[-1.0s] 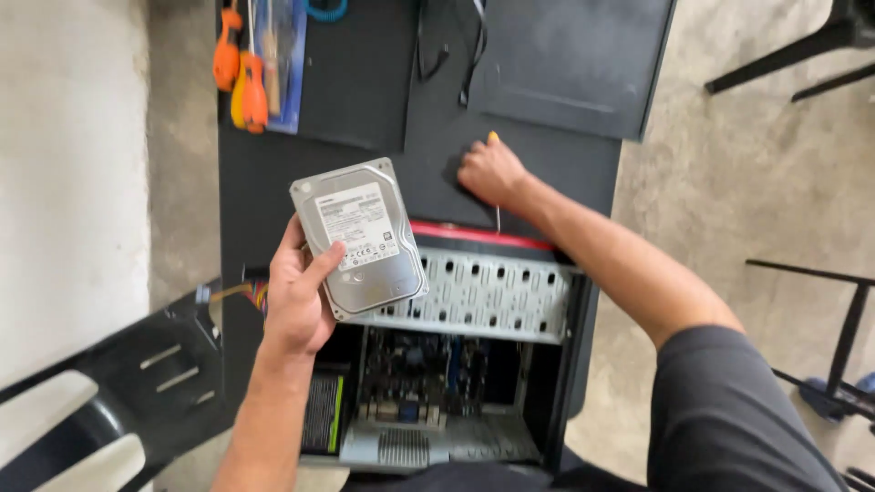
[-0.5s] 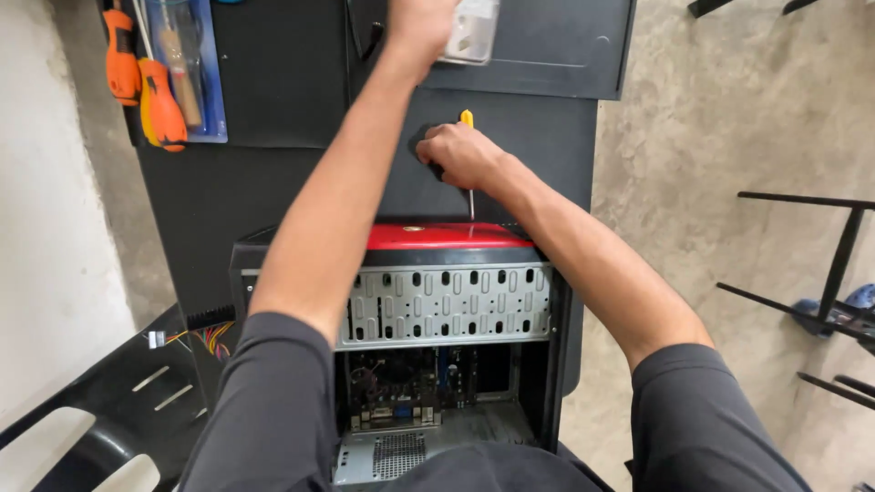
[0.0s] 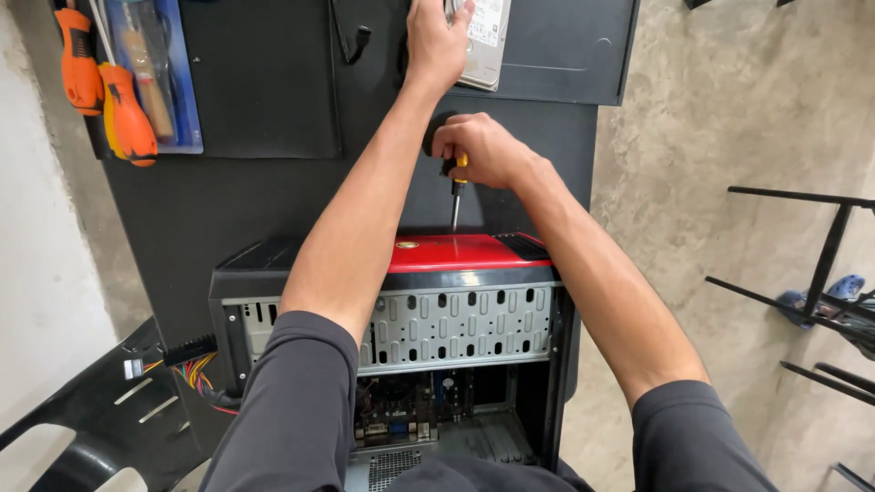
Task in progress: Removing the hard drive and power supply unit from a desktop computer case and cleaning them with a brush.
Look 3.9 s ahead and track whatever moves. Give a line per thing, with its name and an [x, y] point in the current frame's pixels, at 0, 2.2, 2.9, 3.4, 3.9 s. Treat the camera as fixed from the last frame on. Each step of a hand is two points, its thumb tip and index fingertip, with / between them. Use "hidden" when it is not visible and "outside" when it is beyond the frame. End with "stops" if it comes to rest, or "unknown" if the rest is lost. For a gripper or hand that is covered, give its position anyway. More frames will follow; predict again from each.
yellow-handled screwdriver with black collar: [458, 178] [489, 214] hidden hidden [460, 181]
open desktop computer case: [403, 362] [403, 362] [414, 352] [387, 441] [386, 403]
left hand: [474, 6]/outside outside outside/[306, 490] [258, 484]/[276, 475] [222, 483]/[237, 480]
right hand: [463, 178]/[442, 161] [710, 191]/[704, 188] [553, 313]/[547, 306] [581, 285]/[581, 282] [478, 161]/[496, 145]

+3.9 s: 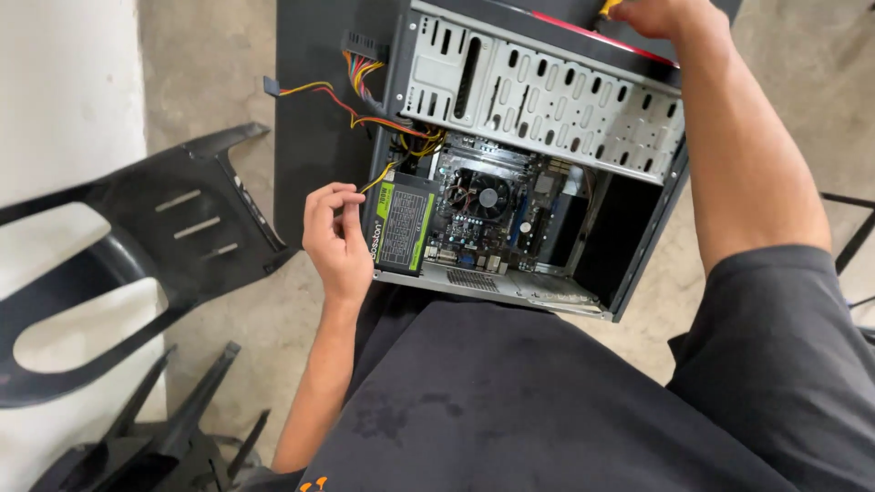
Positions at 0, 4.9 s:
yellow-handled screwdriver with black collar: [607, 10] [352, 327]
left hand: [348, 200]/[362, 202] [393, 257]/[399, 196]
right hand: [614, 11]/[632, 4] [359, 311]/[332, 317]

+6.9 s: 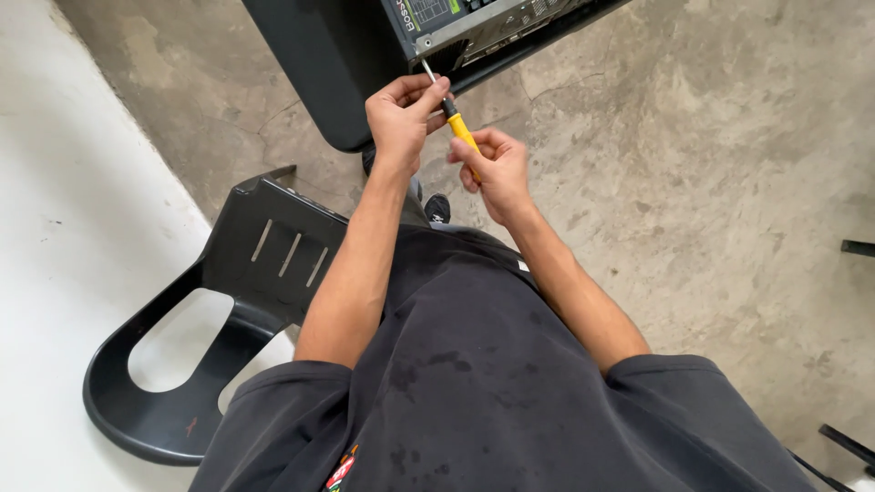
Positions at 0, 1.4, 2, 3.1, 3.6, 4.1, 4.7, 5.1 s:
yellow-handled screwdriver with black collar: [457, 123] [456, 165] [431, 157] [451, 156] [444, 140] stops
left hand: [449, 80]/[443, 83] [415, 119]/[404, 105] outside [337, 102]/[339, 106] [441, 123]/[441, 125] [437, 122]/[425, 101] [439, 116]/[426, 98] [443, 114]/[424, 95]
right hand: [454, 142]/[460, 147] [467, 166]/[470, 166] [443, 154]/[444, 157] [454, 167]/[456, 153] [449, 146]/[438, 156] [445, 144]/[436, 156] [445, 141]/[438, 157] [447, 138]/[445, 155]

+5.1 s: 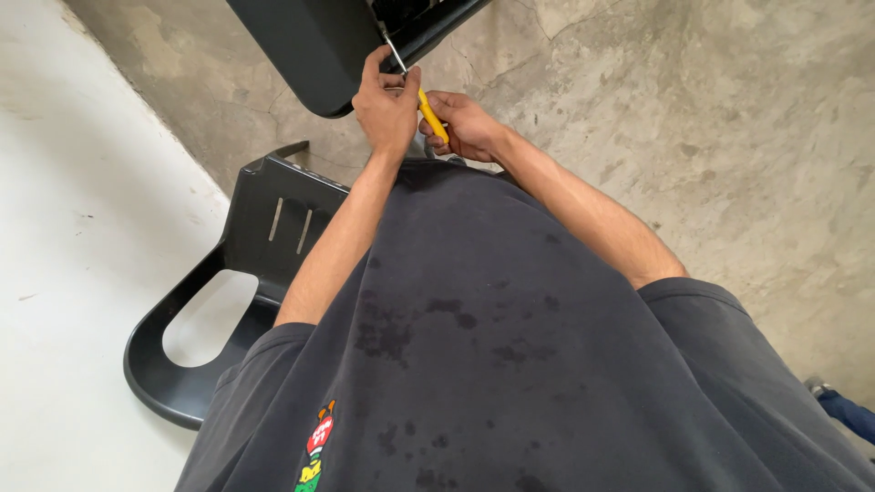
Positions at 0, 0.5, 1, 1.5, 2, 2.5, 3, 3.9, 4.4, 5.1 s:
yellow-handled screwdriver with black collar: [420, 94] [411, 85] [407, 94] [411, 76] [410, 91] [408, 90] [416, 83] [435, 92] [452, 92] [483, 110]
left hand: [414, 68]/[392, 50] [413, 47]/[408, 53] [351, 15]/outside [364, 2]/outside [392, 54]/[404, 47] [396, 31]/[390, 44] [383, 39]/[392, 37] [388, 44]/[396, 39] [389, 36]/[402, 38] outside
right hand: [425, 96]/[425, 115] [404, 98]/[423, 105] [415, 97]/[407, 123] [414, 74]/[413, 122] [416, 100]/[408, 112] [401, 113]/[422, 110] [417, 86]/[418, 100] [440, 98]/[439, 109] [457, 95]/[453, 104] [487, 112]/[482, 119]

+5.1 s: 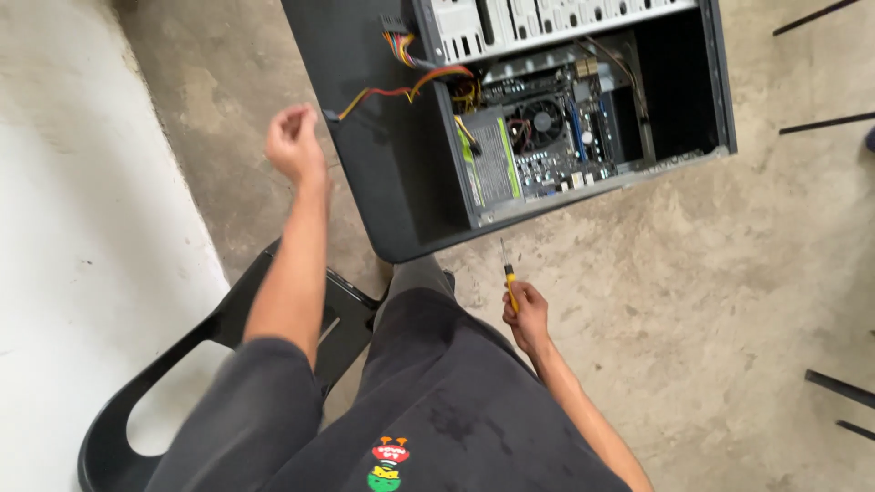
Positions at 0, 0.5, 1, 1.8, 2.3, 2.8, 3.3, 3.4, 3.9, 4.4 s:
yellow-handled screwdriver with black collar: [510, 279] [513, 291] [509, 288] [504, 253] [503, 243] stops
left hand: [312, 111]/[300, 108] outside outside [498, 233]/[503, 224] [499, 224]/[505, 214] [501, 224]/[497, 215] [507, 216]/[504, 214] [498, 216]/[503, 213] [507, 215]/[506, 215] [503, 215]/[493, 213]
right hand: [513, 282]/[506, 285] [516, 292]/[507, 298] [513, 290]/[505, 296] [510, 260]/[500, 257] [509, 247]/[499, 247] [513, 252]/[501, 255] [506, 255]/[514, 252] [517, 248]/[497, 264] [505, 261]/[508, 255] [499, 268]/[512, 257]

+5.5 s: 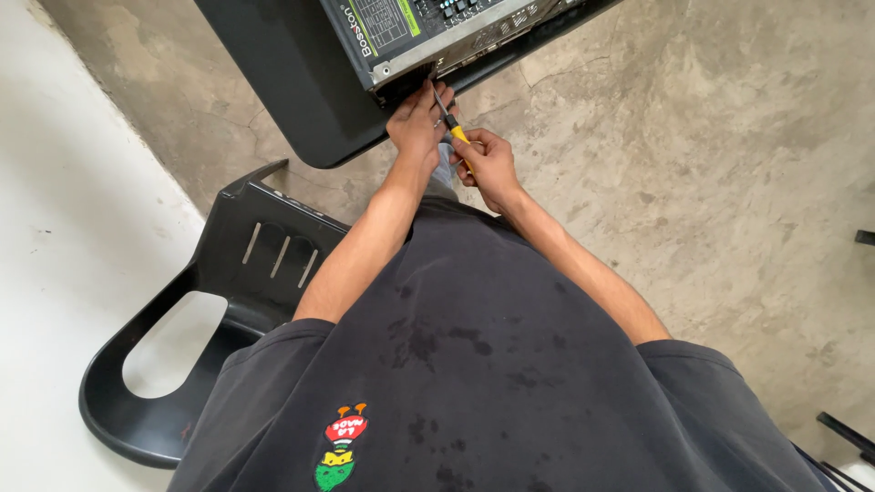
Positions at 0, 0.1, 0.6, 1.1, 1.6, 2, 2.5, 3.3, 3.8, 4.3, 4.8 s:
yellow-handled screwdriver with black collar: [457, 131] [457, 131] [461, 134] [437, 195] [332, 158] [293, 73] [298, 68] [294, 40] [332, 43] hidden hidden
power supply unit with green label and cables: [379, 25] [379, 25] [379, 25] [379, 25] [379, 25] [379, 25] [379, 25] [379, 25] [379, 25] outside outside
small silver screw: [431, 79] [433, 79] [434, 80] hidden hidden hidden outside outside hidden hidden hidden
left hand: [431, 83]/[436, 86] [433, 83]/[435, 87] [435, 86]/[436, 92] [378, 154]/[372, 141] [173, 57]/[164, 45] outside outside [251, 66]/[241, 48] [316, 49]/[305, 35] [402, 8]/outside outside
right hand: [454, 139]/[454, 141] [455, 139]/[456, 140] [458, 143]/[465, 145] [439, 203]/[440, 197] [340, 173]/[344, 165] [301, 95]/[311, 92] [305, 90]/[317, 89] [300, 110]/[296, 51] [436, 184]/[422, 170] [491, 164]/[479, 161] [421, 39]/outside

